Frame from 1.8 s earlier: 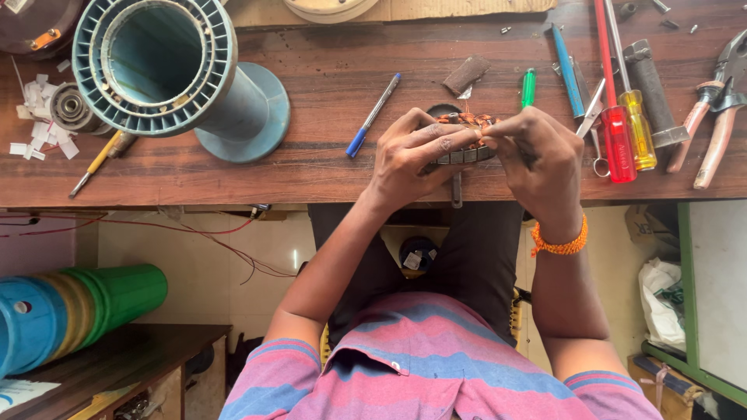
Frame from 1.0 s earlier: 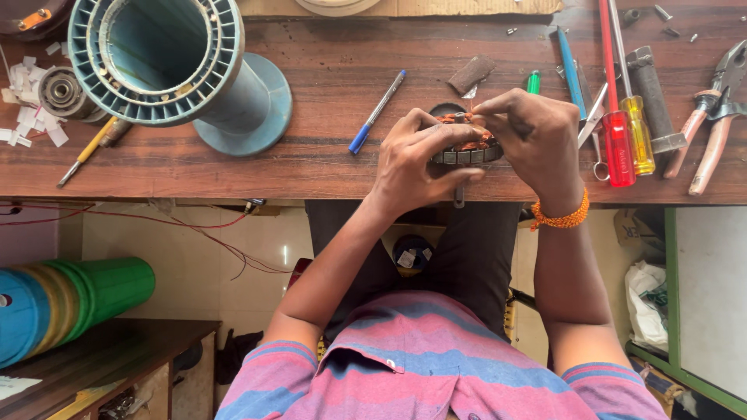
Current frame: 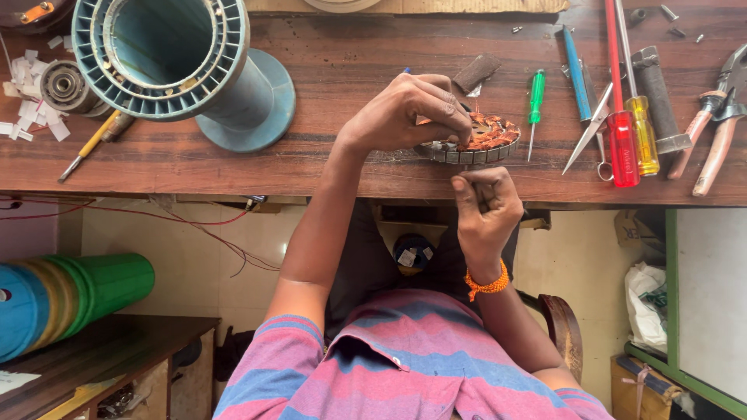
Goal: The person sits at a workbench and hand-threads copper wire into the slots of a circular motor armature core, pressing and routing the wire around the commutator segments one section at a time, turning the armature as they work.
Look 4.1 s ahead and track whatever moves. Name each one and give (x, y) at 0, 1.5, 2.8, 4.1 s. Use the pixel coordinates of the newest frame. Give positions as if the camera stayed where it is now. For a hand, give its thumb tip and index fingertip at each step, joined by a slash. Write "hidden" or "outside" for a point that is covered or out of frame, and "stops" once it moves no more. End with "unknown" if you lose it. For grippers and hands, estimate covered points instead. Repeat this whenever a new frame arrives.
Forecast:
copper-wound circular motor armature: (469, 138) (476, 99) (473, 94) (491, 92)
left hand: (458, 146)/(472, 132) (487, 123)/(494, 85) (456, 95)/(469, 84) (502, 121)/(496, 80)
right hand: (457, 178)/(468, 182) (507, 90)/(508, 86) (456, 138)/(466, 147) (529, 115)/(534, 113)

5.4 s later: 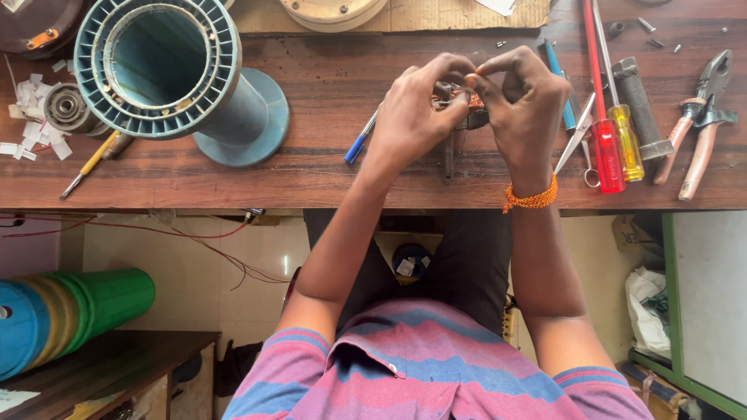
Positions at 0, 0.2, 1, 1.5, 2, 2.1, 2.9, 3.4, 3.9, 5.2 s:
copper-wound circular motor armature: (455, 108) (452, 114) (459, 114) (481, 111) (478, 110) (475, 111) (464, 115) (466, 112) (467, 114) (478, 116)
left hand: (467, 97)/(467, 73) (459, 102)/(472, 90) (442, 115)/(455, 102) (486, 132)/(482, 103) (479, 131)/(478, 99) (478, 132)/(474, 101) (462, 96)/(474, 92) (466, 108)/(473, 95) (454, 117)/(460, 101) (474, 145)/(482, 104)
right hand: (470, 75)/(484, 70) (469, 102)/(480, 103) (450, 143)/(459, 150) (497, 133)/(501, 131) (498, 108)/(504, 98) (497, 105)/(503, 94) (478, 75)/(490, 71) (470, 117)/(483, 115) (465, 145)/(472, 151) (489, 143)/(492, 138)

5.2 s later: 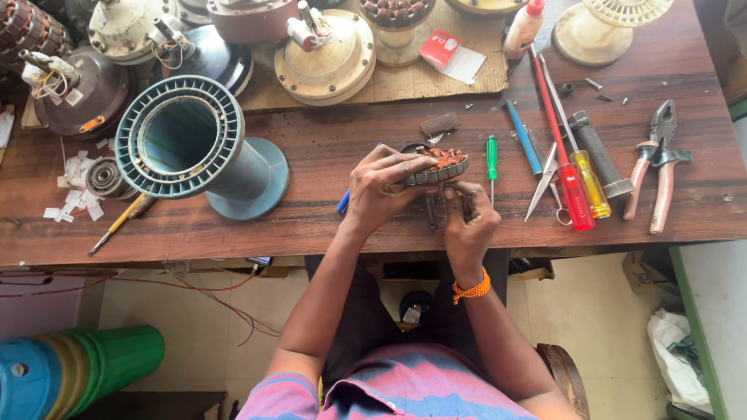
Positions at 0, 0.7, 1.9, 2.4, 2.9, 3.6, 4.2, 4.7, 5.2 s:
copper-wound circular motor armature: (432, 167) (420, 167) (408, 169) (411, 169) (409, 170) (410, 169) (422, 166) (416, 167) (410, 168)
left hand: (433, 190)/(433, 158) (421, 186)/(420, 160) (420, 186)/(408, 158) (422, 156)/(421, 150) (402, 166)/(404, 159) (405, 170)/(409, 162) (431, 186)/(423, 160) (427, 189)/(421, 159) (428, 178)/(412, 153)
right hand: (449, 189)/(452, 185) (449, 185)/(454, 186) (415, 146)/(425, 145) (416, 149)/(432, 150) (409, 193)/(420, 199) (427, 194)/(435, 200) (459, 181)/(462, 179) (428, 153)/(431, 152) (416, 140)/(429, 136)

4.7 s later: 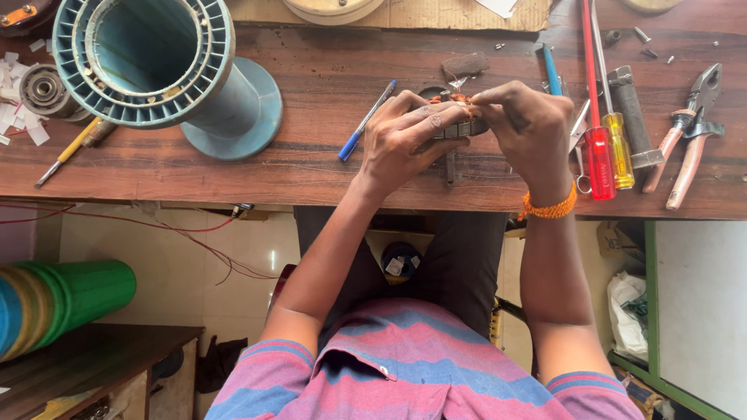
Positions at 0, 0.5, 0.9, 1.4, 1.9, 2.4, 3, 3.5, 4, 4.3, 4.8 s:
left hand: (464, 145)/(466, 106) (471, 132)/(453, 97) (455, 106)/(463, 93) (443, 114)/(452, 108) (478, 143)/(476, 100) (461, 146)/(456, 113) (459, 143)/(451, 115) (462, 145)/(450, 113) (456, 123)/(462, 114) (442, 126)/(453, 111) (461, 159)/(463, 119)
right hand: (474, 100)/(480, 99) (459, 81)/(477, 78) (469, 114)/(482, 113) (452, 154)/(462, 162) (490, 138)/(495, 139) (481, 124)/(486, 120) (474, 126)/(479, 120) (463, 93)/(470, 87) (465, 132)/(480, 137) (441, 157)/(450, 163) (474, 149)/(477, 152)

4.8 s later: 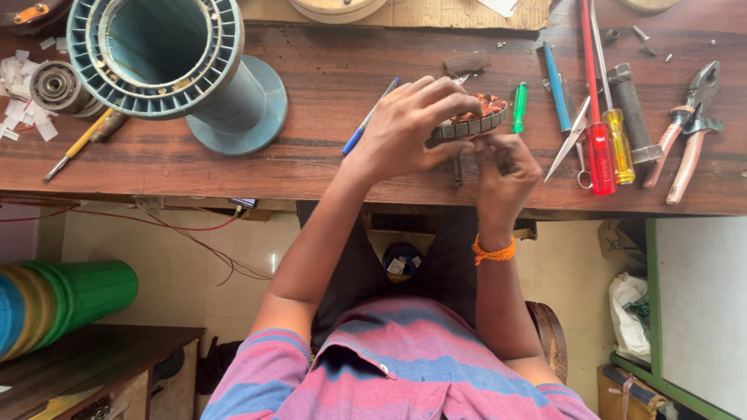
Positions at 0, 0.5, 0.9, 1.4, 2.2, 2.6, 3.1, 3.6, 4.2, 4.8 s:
copper-wound circular motor armature: (466, 119) (463, 117) (452, 114) (454, 115) (455, 116) (455, 117) (469, 114) (467, 117) (458, 118) (464, 116)
left hand: (465, 149)/(468, 108) (466, 140)/(468, 107) (457, 140)/(462, 105) (458, 139)/(462, 103) (443, 112)/(453, 104) (438, 116)/(449, 109) (474, 137)/(469, 108) (476, 135)/(471, 107) (470, 137)/(466, 110) (479, 107)/(480, 100)
right hand: (478, 141)/(480, 143) (490, 122)/(496, 118) (479, 115)/(481, 110) (475, 96)/(475, 89) (445, 143)/(455, 147) (443, 157)/(452, 166) (494, 135)/(502, 136) (488, 116)/(495, 111) (480, 100)/(479, 93) (474, 91)/(497, 91)

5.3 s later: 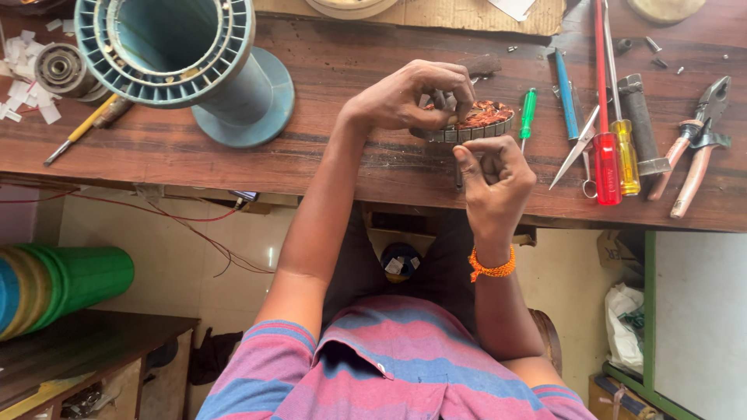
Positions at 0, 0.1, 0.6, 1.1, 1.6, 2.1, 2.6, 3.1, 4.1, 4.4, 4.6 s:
copper-wound circular motor armature: (466, 121) (466, 123) (466, 123) (481, 118) (478, 117) (468, 117) (464, 117) (470, 118) (466, 111) (472, 109) (482, 105)
left hand: (444, 119)/(462, 113) (447, 122)/(462, 115) (445, 122)/(463, 116) (494, 157)/(495, 107) (478, 147)/(480, 109) (479, 143)/(479, 107) (483, 143)/(476, 105) (483, 101)/(487, 87) (456, 116)/(467, 101) (462, 115)/(471, 101) (477, 141)/(482, 98)
right hand: (460, 147)/(469, 150) (457, 149)/(467, 156) (459, 155)/(469, 165) (489, 143)/(491, 146) (521, 139)/(525, 139) (501, 111)/(505, 109) (485, 81)/(487, 77) (486, 81)/(500, 83) (451, 148)/(466, 156) (474, 141)/(484, 151) (484, 137)/(489, 145)

